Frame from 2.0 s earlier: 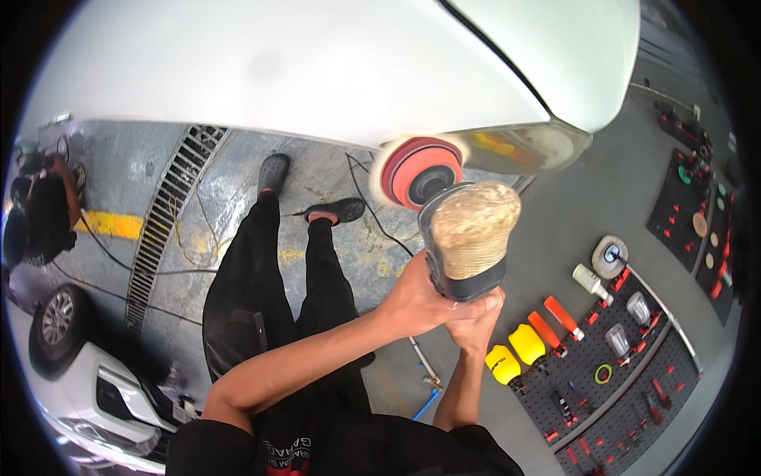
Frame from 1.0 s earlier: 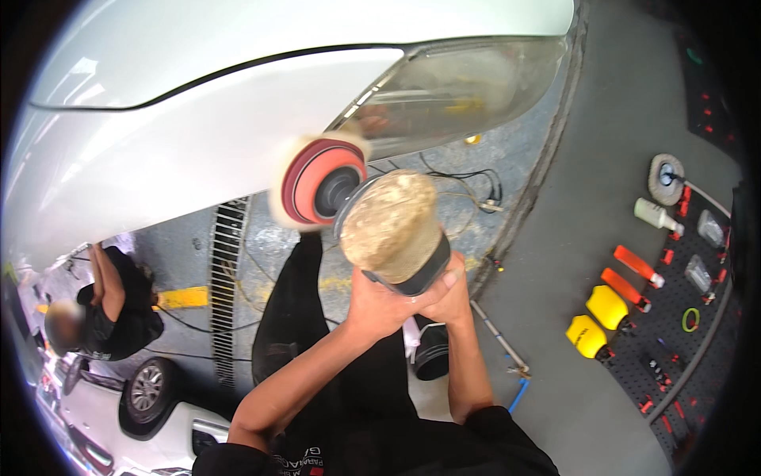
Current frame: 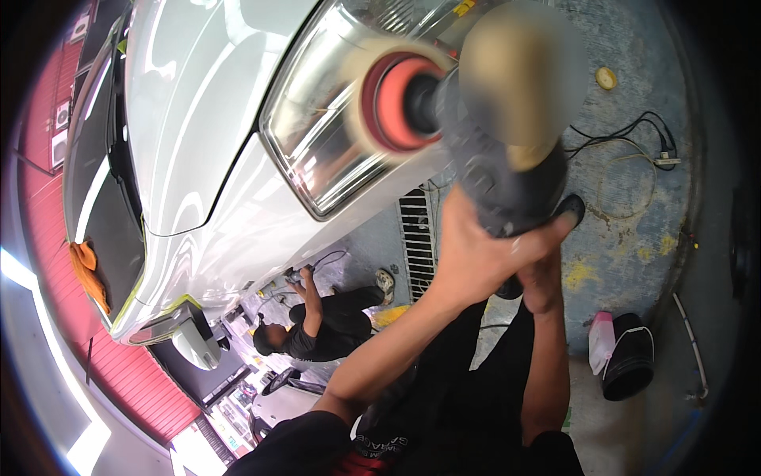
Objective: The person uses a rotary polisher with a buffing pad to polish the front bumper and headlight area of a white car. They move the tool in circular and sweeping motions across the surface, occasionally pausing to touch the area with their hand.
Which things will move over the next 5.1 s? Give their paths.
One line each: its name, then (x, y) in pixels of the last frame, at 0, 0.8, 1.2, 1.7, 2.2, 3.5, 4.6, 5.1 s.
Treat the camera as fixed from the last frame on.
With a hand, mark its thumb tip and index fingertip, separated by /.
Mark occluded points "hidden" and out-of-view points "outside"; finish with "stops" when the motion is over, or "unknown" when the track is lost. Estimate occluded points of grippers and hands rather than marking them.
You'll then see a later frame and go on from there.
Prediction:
black rotary polisher with red buffing pad: (505, 173) (414, 206) (360, 252) (354, 235) (336, 241) (376, 139) (321, 217) (336, 227)
left hand: (561, 229)/(534, 183) (487, 254)/(458, 185) (427, 291)/(399, 214) (417, 307)/(406, 195) (392, 300)/(391, 203) (433, 226)/(438, 112) (357, 307)/(375, 182) (369, 293)/(392, 182)
right hand: (515, 260)/(510, 199) (447, 294)/(456, 216) (410, 315)/(426, 247) (412, 325)/(440, 227) (408, 325)/(438, 240) (428, 297)/(466, 198) (387, 330)/(427, 241) (408, 321)/(442, 225)

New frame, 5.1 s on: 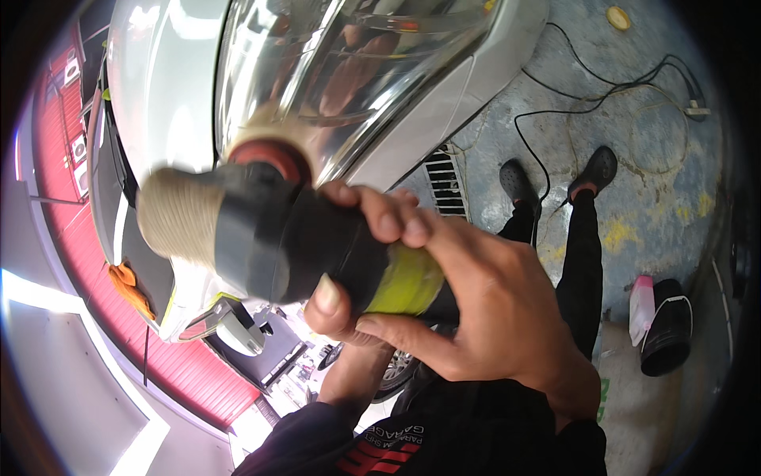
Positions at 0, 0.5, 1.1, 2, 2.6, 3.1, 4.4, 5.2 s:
black rotary polisher with red buffing pad: (285, 244) (331, 123) (333, 238) (317, 227) (334, 194) outside (238, 103) (164, 13)
left hand: (312, 310)/(336, 187) (433, 185)/(448, 143) (369, 303)/(363, 190) (337, 301)/(356, 184) (329, 271)/(391, 136) unknown
right hand: (378, 323)/(415, 217) (408, 282)/(414, 174) (396, 318)/(426, 214) (374, 326)/(420, 222) (389, 325)/(425, 155) (550, 315)/(645, 42) (161, 317)/(360, 118) unknown

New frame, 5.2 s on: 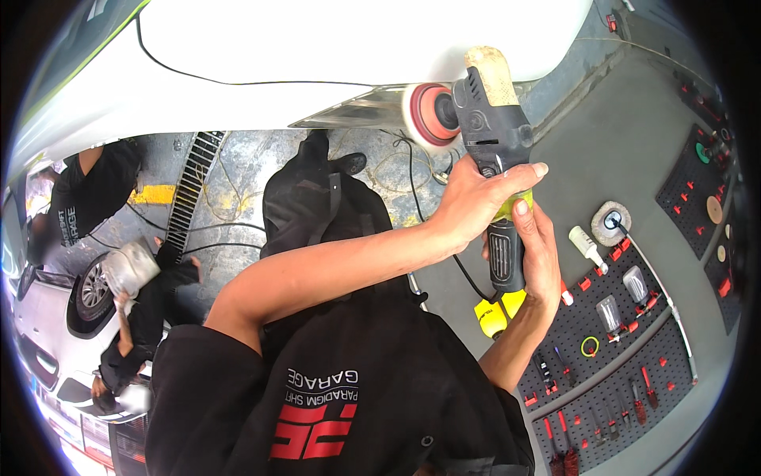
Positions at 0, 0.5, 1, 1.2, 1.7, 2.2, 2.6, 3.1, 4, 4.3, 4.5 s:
black rotary polisher with red buffing pad: (496, 143) (492, 143) (500, 146) (472, 151) (475, 171) (379, 186) (434, 167) (371, 157) (349, 156) (400, 140) (450, 128)
left hand: (541, 172)/(526, 172) (536, 172)/(524, 171) (536, 180)/(523, 178) (507, 190)/(496, 180) (498, 211)/(489, 197) (413, 219)/(417, 187) (458, 193)/(434, 159) (411, 173)/(397, 149) (386, 160)/(375, 154) (437, 161)/(408, 136) (476, 162)/(435, 130)
right hand: (522, 197)/(497, 205) (519, 197)/(497, 206) (514, 202)/(493, 205) (481, 212)/(471, 202) (461, 226)/(462, 212) (386, 220)/(408, 180) (400, 196)/(423, 170) (395, 199)/(400, 152) (384, 192)/(383, 155) (411, 186)/(414, 146) (427, 184)/(437, 147)

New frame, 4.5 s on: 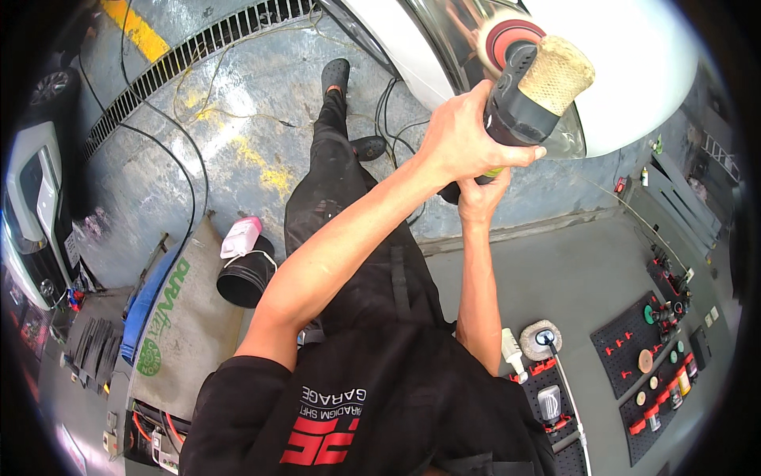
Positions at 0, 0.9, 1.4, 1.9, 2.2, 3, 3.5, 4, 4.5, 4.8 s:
black rotary polisher with red buffing pad: (518, 113) (471, 91) (440, 89) (525, 156) (453, 76) (548, 169) (511, 85) (545, 173) (446, 70) (432, 113)
left hand: (534, 154)/(501, 106) (503, 123)/(474, 95) (486, 126)/(461, 99) (533, 194)/(506, 146) (499, 127)/(459, 87) (553, 210)/(530, 183) (527, 141)/(501, 133) (551, 219)/(526, 184) (465, 136)/(456, 121) (446, 164)/(450, 136)
right hand: (448, 158)/(477, 134) (418, 145)/(458, 107) (407, 149)/(440, 111) (462, 191)/(473, 153) (409, 154)/(434, 113) (509, 213)/(490, 199) (466, 173)/(460, 145) (497, 213)/(483, 197) (389, 145)/(413, 113) (393, 159)/(412, 126)

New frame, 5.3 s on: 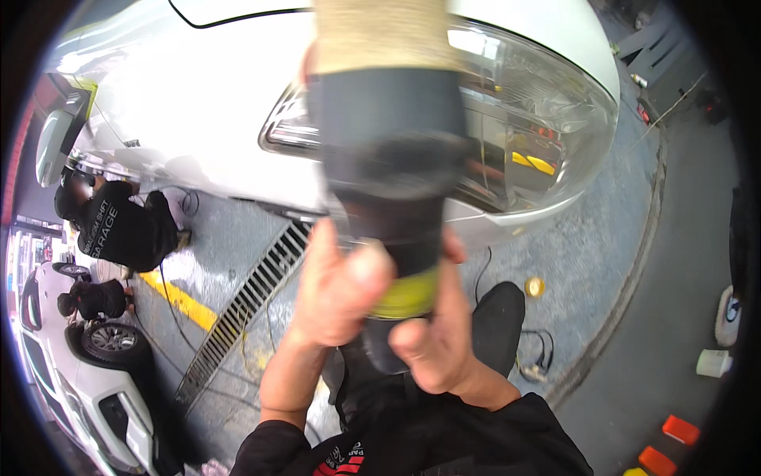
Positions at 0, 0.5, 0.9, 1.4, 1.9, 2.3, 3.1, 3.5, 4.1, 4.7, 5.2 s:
black rotary polisher with red buffing pad: (390, 161) (478, 210) (434, 205) (332, 224) (527, 244) (444, 217) (292, 215) (370, 219) (531, 240) (398, 220) (247, 198)
left hand: (373, 262)/(422, 191) (470, 278)/(485, 216) (444, 275)/(445, 203) (344, 268)/(390, 218) (516, 308)/(524, 236) (447, 289)/(445, 219) (284, 259)/(338, 213) (370, 273)/(385, 216) (509, 309)/(506, 233) (399, 285)/(395, 214) (254, 261)/(284, 205)
right hand: (383, 343)/(395, 228) (439, 334)/(449, 237) (411, 323)/(418, 223) (383, 325)/(378, 225) (476, 344)/(468, 258) (414, 333)/(422, 232) (337, 321)/(336, 218) (385, 327)/(390, 226) (482, 317)/(474, 252) (382, 327)/(394, 232) (277, 294)/(287, 204)

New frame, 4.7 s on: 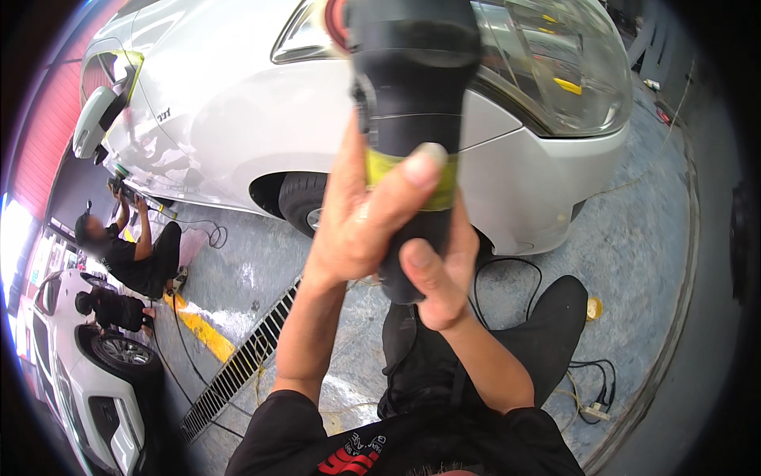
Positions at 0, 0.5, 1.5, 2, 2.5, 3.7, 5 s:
black rotary polisher with red buffing pad: (414, 83) (252, 91) (346, 79) (452, 68) (285, 50) outside outside
left hand: (425, 161)/(415, 105) (240, 154)/(293, 124) (340, 161)/(371, 125) (414, 126)/(452, 125) (259, 106)/(324, 88) outside (281, 35)/(315, 27)
right hand: (404, 255)/(421, 149) (261, 217)/(297, 133) (339, 236)/(370, 146) (420, 231)/(452, 143) (325, 190)/(353, 120) (476, 114)/(486, 31) (457, 173)/(485, 57)

